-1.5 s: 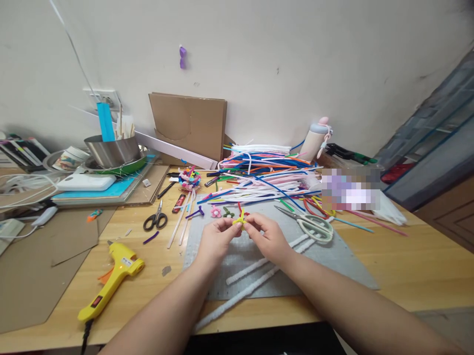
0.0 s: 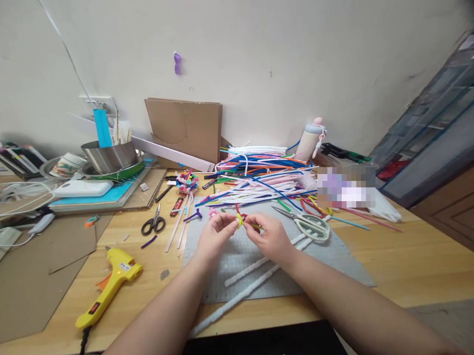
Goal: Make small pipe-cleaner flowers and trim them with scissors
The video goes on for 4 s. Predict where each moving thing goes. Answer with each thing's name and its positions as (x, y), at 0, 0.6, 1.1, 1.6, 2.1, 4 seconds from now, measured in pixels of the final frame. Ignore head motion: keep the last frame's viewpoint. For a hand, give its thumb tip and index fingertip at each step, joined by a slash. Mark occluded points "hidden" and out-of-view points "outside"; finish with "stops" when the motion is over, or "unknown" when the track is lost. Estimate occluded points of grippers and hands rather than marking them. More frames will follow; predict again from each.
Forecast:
yellow pipe-cleaner flower: (240, 220) (238, 226) (238, 230) (239, 231) (239, 233) (229, 222)
left hand: (240, 222)/(235, 219) (237, 222)/(238, 225) (240, 229)/(242, 233) (240, 230)/(244, 235) (241, 231)/(243, 237) (229, 221)/(227, 221)
right hand: (246, 226)/(245, 228) (240, 227)/(240, 231) (242, 230)/(244, 233) (243, 232)/(244, 234) (242, 232)/(245, 235) (316, 223)/(311, 220)

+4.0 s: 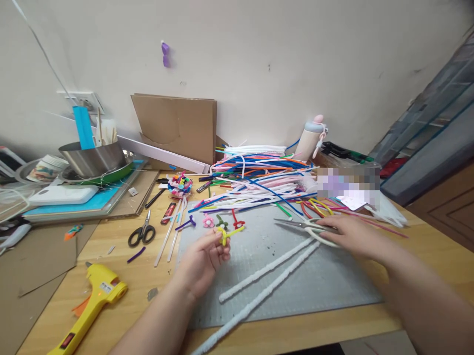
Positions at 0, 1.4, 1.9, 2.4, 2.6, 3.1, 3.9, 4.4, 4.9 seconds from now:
yellow pipe-cleaner flower: (224, 235) (195, 226) (219, 227) (244, 258) (243, 260) (219, 233) stops
white-handled scissors: (308, 227) (339, 231) (285, 216) (268, 224) (267, 229) (269, 231) (263, 243) stops
white pipe cleaner: (268, 268) (285, 213) (299, 215) stops
white pipe cleaner: (259, 298) (309, 220) (352, 234) stops
left hand: (223, 234)/(222, 234) (193, 225)/(191, 228) (218, 226)/(220, 224) (246, 263)/(244, 258) (246, 264)/(246, 260) (219, 234)/(221, 227) (220, 234)/(219, 228) (217, 234)/(216, 227) (218, 232)/(219, 224)
right hand: (319, 232)/(313, 227) (348, 233)/(339, 231) (282, 223)/(281, 223) (255, 239)/(256, 233) (255, 245)/(259, 237) (260, 242)/(264, 234) (265, 253)/(271, 245) (264, 256)/(276, 252) (265, 250)/(277, 250)

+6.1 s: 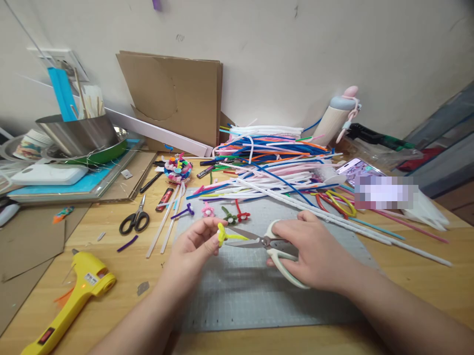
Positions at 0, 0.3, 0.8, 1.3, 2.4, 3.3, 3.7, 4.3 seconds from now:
white-handled scissors: (270, 244) (270, 245) (271, 247) (271, 247) (273, 246) (271, 250) (275, 240) (275, 235)
left hand: (223, 235)/(225, 224) (222, 235)/(221, 225) (219, 233)/(218, 223) (217, 234)/(217, 224) (222, 236)/(224, 231) (221, 234)/(220, 230) (220, 236)/(220, 231) (215, 229)/(219, 223)
right hand: (272, 258)/(280, 249) (270, 261)/(284, 252) (270, 263)/(288, 257) (270, 261)/(289, 257) (272, 260)/(289, 255) (270, 268)/(288, 262) (275, 255)/(289, 246) (278, 245)/(286, 236)

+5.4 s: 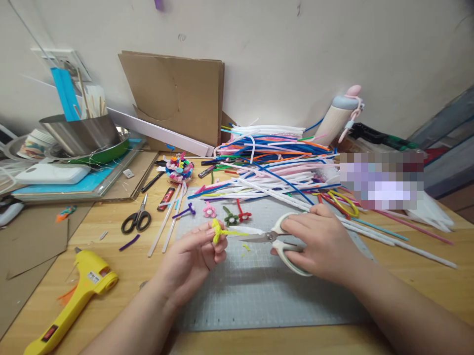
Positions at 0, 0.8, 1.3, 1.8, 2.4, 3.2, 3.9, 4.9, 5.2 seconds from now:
yellow pipe-cleaner flower: (217, 232) (216, 232) (217, 230) (219, 231) (219, 235) (216, 233) (225, 238) (222, 243) (222, 243)
white-handled scissors: (276, 237) (275, 241) (276, 237) (277, 232) (275, 235) (276, 238) (276, 240) (275, 248) (275, 248)
left hand: (217, 230)/(223, 227) (216, 232)/(220, 228) (217, 231)/(216, 229) (219, 228)/(223, 223) (219, 233)/(224, 227) (217, 233)/(221, 225) (224, 238)/(225, 231) (223, 244)/(224, 236) (223, 243)/(224, 237)
right hand: (281, 243)/(288, 238) (280, 246)/(293, 247) (279, 246)/(289, 238) (282, 240)/(288, 234) (281, 243)/(288, 236) (277, 247)/(292, 244) (278, 249)/(288, 242) (279, 255)/(294, 254) (277, 255)/(294, 254)

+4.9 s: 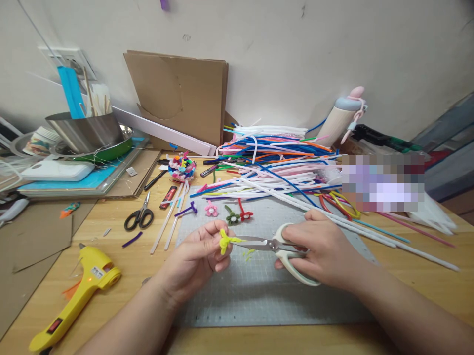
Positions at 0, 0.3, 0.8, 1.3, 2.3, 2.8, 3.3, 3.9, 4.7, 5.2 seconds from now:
white-handled scissors: (277, 247) (277, 246) (277, 244) (285, 233) (282, 258) stops
right hand: (280, 253)/(296, 253) (279, 254)/(296, 253) (282, 249)/(296, 250) (288, 253)/(296, 241) unknown

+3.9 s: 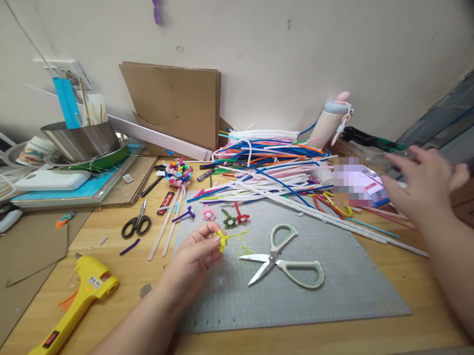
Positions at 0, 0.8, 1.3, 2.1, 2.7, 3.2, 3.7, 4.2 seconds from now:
white-handled scissors: (277, 258) (277, 258) (277, 258) (277, 258) (280, 259) (286, 232) (275, 239) (274, 240)

